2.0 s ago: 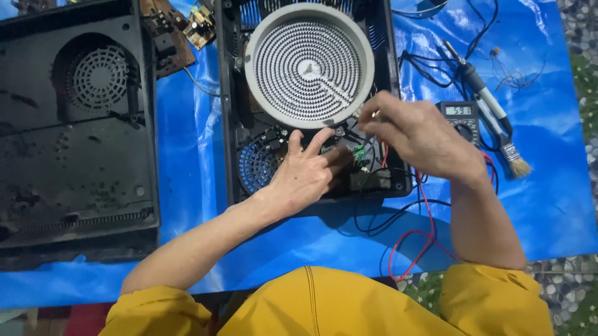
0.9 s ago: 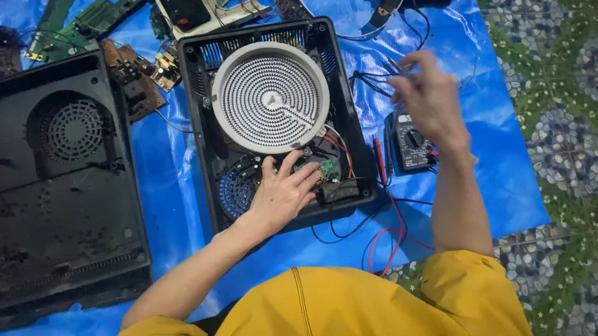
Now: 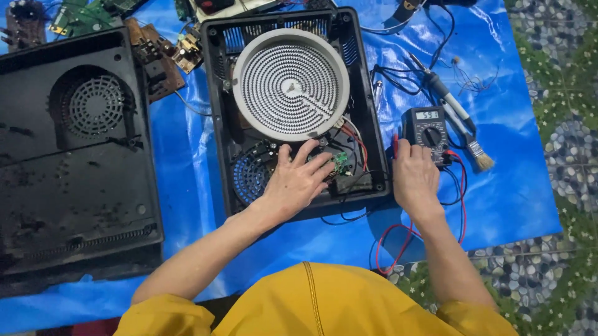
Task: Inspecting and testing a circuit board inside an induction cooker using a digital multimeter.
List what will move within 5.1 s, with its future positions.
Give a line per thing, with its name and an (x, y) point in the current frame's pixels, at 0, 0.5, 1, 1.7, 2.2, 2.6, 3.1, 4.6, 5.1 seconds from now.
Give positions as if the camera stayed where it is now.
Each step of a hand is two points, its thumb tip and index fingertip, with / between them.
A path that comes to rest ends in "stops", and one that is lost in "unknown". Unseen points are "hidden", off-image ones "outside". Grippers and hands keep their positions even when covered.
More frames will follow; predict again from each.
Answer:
red multimeter probe: (395, 147) (417, 143) (340, 144) (333, 164) (325, 159) (322, 176) (335, 184) (333, 165) (330, 163)
black multimeter probe: (418, 148) (424, 147) (346, 145) (331, 151) (313, 155) (318, 160) (317, 168) (297, 173) (296, 172)
small green circuit board: (339, 164) (337, 164) (322, 171) (321, 167) stops
left hand: (324, 184)/(331, 165) (327, 177)/(327, 169) (336, 171)/(334, 155) (320, 150)/(330, 140) (313, 149)/(314, 143) (316, 153)/(320, 148) (319, 156)/(319, 153) (310, 169)/(309, 167) (310, 168)/(308, 166)
right hand: (395, 163)/(403, 144) (414, 156)/(423, 132) (352, 158)/(352, 133) (355, 145)/(349, 138) (340, 151)/(338, 144) (329, 164)/(336, 151) (322, 170)/(324, 164) (333, 165)/(331, 164) (331, 168)/(330, 165)

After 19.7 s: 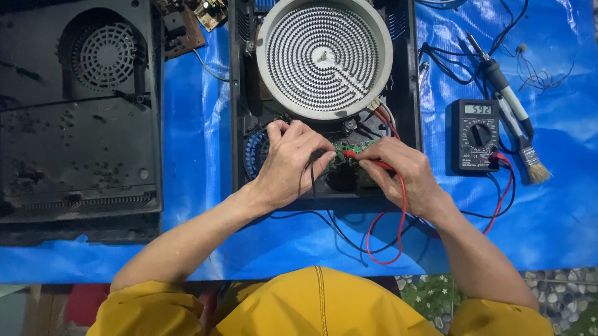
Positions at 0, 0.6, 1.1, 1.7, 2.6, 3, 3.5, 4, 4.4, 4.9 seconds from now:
red multimeter probe: (363, 158) (363, 157) (374, 150) (382, 156) (380, 158) stops
black multimeter probe: (318, 154) (318, 153) (321, 162) (328, 166) stops
left hand: (334, 152)/(329, 153) (335, 153)/(330, 153) (340, 161)/(338, 158) (345, 168)/(345, 159) stops
right hand: (361, 162)/(358, 160) (361, 161)/(359, 159) (374, 153)/(369, 149) (378, 155)/(379, 155) (376, 156)/(375, 157) (375, 160)/(374, 161) stops

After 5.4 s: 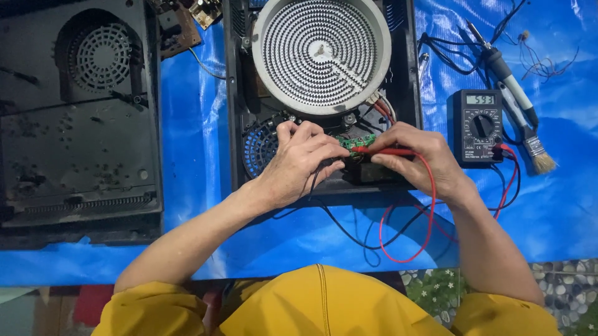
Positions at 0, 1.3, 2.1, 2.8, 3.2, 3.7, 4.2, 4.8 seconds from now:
right hand: (373, 156)/(370, 149) (375, 150)/(374, 150) (374, 147)/(375, 147) (375, 147)/(374, 146) (375, 148)/(376, 148) (373, 150)/(375, 151) (381, 144)/(384, 149) (380, 144)/(381, 147)

